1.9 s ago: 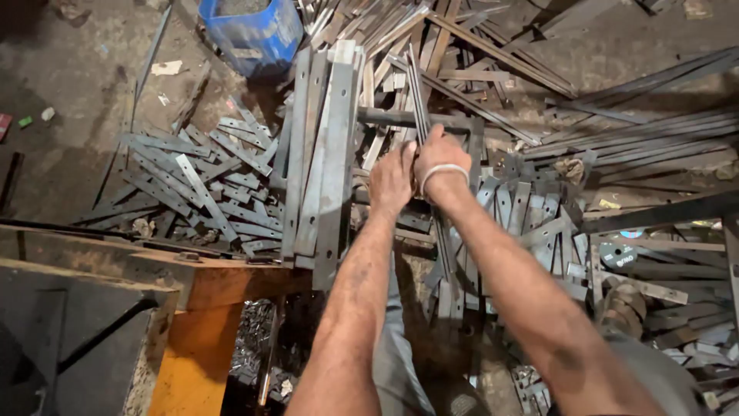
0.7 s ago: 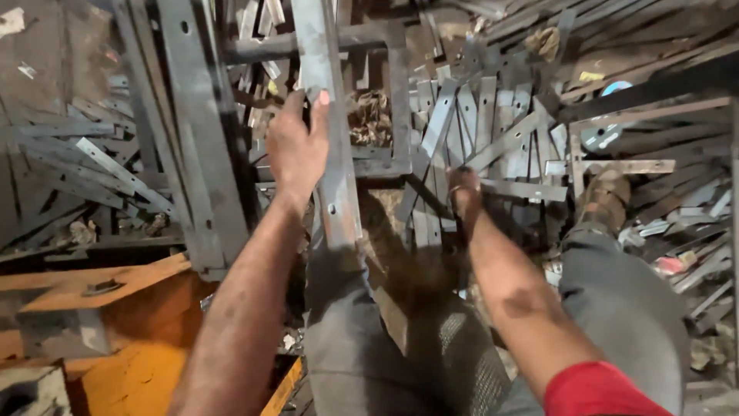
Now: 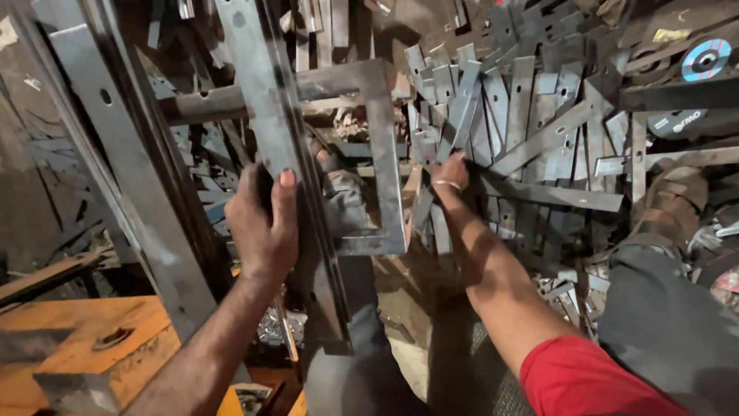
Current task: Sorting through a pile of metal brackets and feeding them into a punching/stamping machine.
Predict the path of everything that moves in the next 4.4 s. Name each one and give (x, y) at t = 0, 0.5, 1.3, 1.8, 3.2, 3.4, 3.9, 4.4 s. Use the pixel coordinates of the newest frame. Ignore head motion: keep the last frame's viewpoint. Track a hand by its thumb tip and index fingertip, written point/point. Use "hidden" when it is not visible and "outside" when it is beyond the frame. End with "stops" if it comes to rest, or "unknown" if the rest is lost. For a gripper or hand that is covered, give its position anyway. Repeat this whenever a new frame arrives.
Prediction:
bundle of punched steel strips: (283, 150) (290, 175) (289, 176) (288, 171) (280, 186) (281, 177) (283, 175) (292, 180)
small bunch of grey steel strips: (525, 192) (523, 191) (529, 196) (518, 203) (500, 225) (502, 224) (495, 241) (555, 166)
left hand: (284, 172)/(273, 169) (281, 166)/(267, 152) (279, 163)/(267, 156) (274, 162)/(266, 151) (268, 179)/(258, 170) (272, 172)/(266, 165) (276, 169)/(270, 171) (283, 182)/(282, 183)
right hand: (444, 160)/(453, 162) (494, 205)/(498, 204) (520, 192)/(523, 176) (520, 191)/(524, 193) (503, 218)/(504, 213) (497, 221)/(498, 218) (491, 229)/(493, 226) (533, 191)/(552, 187)

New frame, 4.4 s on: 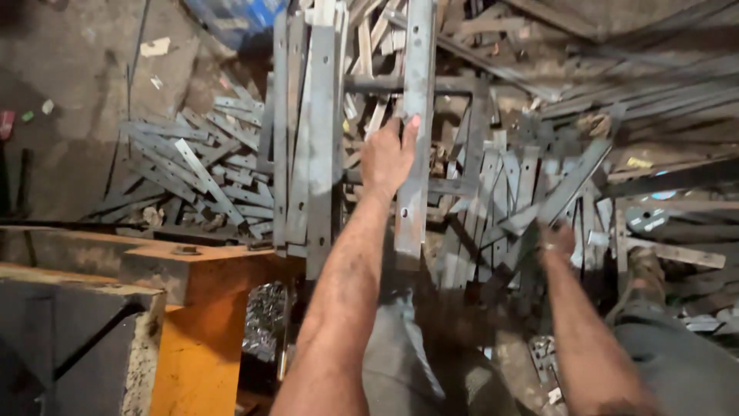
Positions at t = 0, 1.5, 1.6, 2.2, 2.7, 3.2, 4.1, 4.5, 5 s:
bundle of punched steel strips: (416, 125) (404, 117) (400, 119) (403, 121) (406, 117) (408, 128) (414, 143) (409, 137) (407, 138)
small bunch of grey steel strips: (557, 206) (434, 131) stops
bunch of flat steel brackets: hidden hidden hidden (461, 223) (455, 227) (490, 219) (627, 70) (497, 55) (517, 68)
left hand: (417, 119)/(401, 131) (408, 111)/(394, 118) (404, 113)/(391, 118) (407, 136)/(392, 146) (414, 133)/(398, 133) (414, 129)/(397, 134) (409, 134)/(401, 151) (400, 130)/(400, 148) (401, 130)/(399, 144)
right hand: (539, 220)/(553, 221) (518, 176)/(515, 182) (504, 196)/(501, 204) (446, 236)/(488, 232) (459, 240)/(485, 240) (479, 248)/(483, 258) (607, 27)/outside (445, 60)/(491, 33) (492, 86)/(520, 54)

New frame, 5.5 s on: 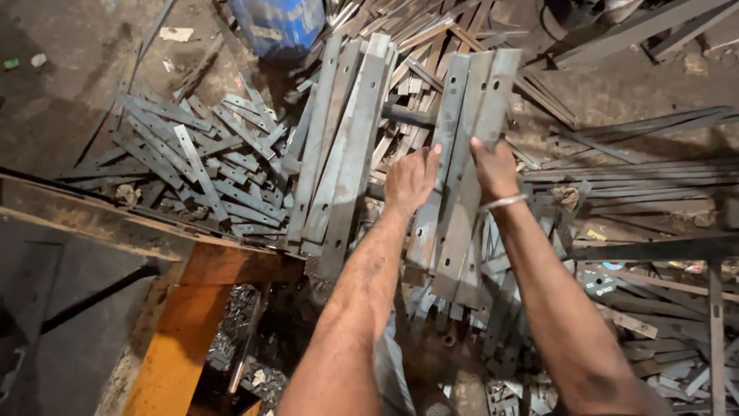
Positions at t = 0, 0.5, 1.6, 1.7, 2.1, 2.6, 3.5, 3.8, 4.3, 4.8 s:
bundle of punched steel strips: (440, 156) (440, 152) (445, 157) (444, 157) (407, 160) (373, 152) (388, 144) stops
small bunch of grey steel strips: (462, 156) (462, 156) (454, 166) (453, 165) (415, 166) (382, 156) (395, 146) stops
bunch of flat steel brackets: (479, 168) (459, 161) (450, 157) (451, 158) (412, 154) (391, 154) (400, 136) stops
left hand: (437, 149)/(429, 161) (438, 149)/(424, 162) (440, 146)/(426, 141) (432, 141)/(420, 128) (361, 133)/(315, 115) (355, 130)/(312, 116) (471, 167)/(446, 165) (484, 171)/(457, 177) (486, 188)/(463, 194) (489, 191)/(461, 193)
right hand: (472, 138)/(474, 145) (458, 120)/(462, 127) (458, 149)/(451, 159) (459, 152)/(453, 161) (403, 156)/(411, 148) (363, 146)/(399, 138) (486, 293)/(492, 296) (442, 276)/(455, 280) (424, 253)/(446, 256) (432, 260)/(445, 253)

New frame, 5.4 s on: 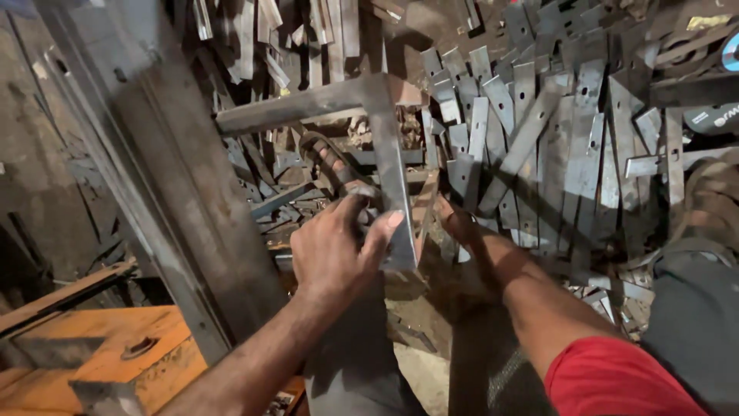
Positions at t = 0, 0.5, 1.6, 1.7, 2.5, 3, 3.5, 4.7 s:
bunch of slotted steel strips: (462, 208) (484, 219) outside hidden (298, 198) (307, 160) (379, 109) (269, 209)
left hand: (398, 216)/(365, 206) (385, 210)/(341, 213) (296, 251)/(327, 196) (226, 289)/(296, 192) outside/(242, 363) (348, 329)/(304, 285) (390, 398)/(340, 348) outside
right hand: (446, 237)/(446, 225) (472, 251)/(475, 247) unknown

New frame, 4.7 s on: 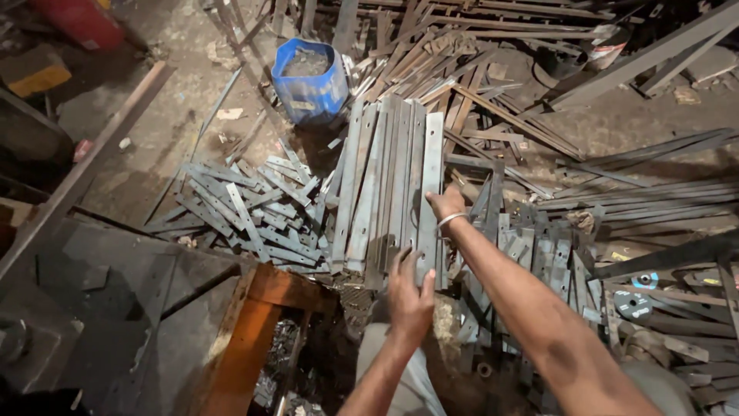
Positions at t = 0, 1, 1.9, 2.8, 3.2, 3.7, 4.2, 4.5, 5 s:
bunch of slotted steel strips: (431, 202) (438, 187) stops
few rust-tinged steel strips: hidden hidden (540, 277) (540, 277) (540, 277) (521, 277) (514, 282) (513, 288) (591, 234)
left hand: (428, 270)/(415, 250) (445, 209)/(435, 176) (451, 215)/(436, 188) (452, 219)/(441, 191) (452, 217)/(440, 191) (449, 215)/(436, 190) (448, 217)/(438, 189) (449, 219)/(443, 187) (456, 215)/(450, 182)
right hand: (427, 193)/(443, 191) (573, 220)/(566, 219) (524, 313)/(556, 326) (503, 304)/(539, 309) (503, 306)/(537, 312) (494, 301)/(527, 303) (497, 306)/(515, 309) (501, 304)/(515, 305) (572, 246)/(584, 246)

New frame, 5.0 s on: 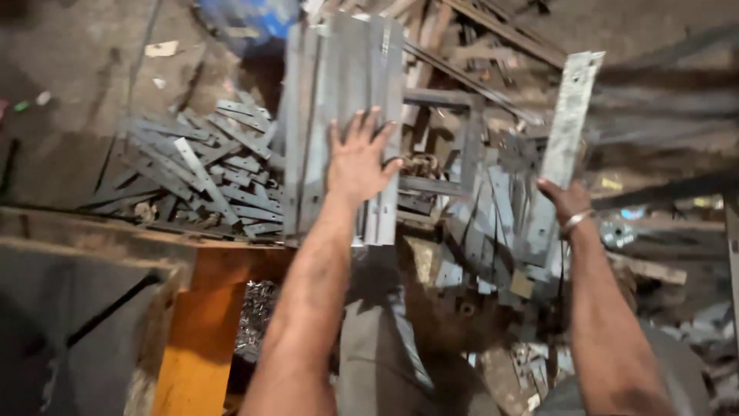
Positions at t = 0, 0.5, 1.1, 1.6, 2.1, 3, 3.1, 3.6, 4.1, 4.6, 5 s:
few rust-tinged steel strips: (560, 168) (438, 156) (408, 136) (406, 146) stops
few grey punched steel strips: hidden hidden hidden hidden (499, 215) (479, 225) (476, 228) (474, 210) (526, 171) (446, 178) (430, 169)
right hand: (539, 182)/(552, 179) (423, 154)/(448, 160) (417, 135)/(421, 144) (491, 258)/(496, 262) (474, 234)/(508, 230) (467, 237)/(490, 236) (468, 240)/(486, 239) (460, 233)/(458, 239) (501, 220)/(502, 219) (427, 208)/(448, 210) (410, 221)/(436, 207)

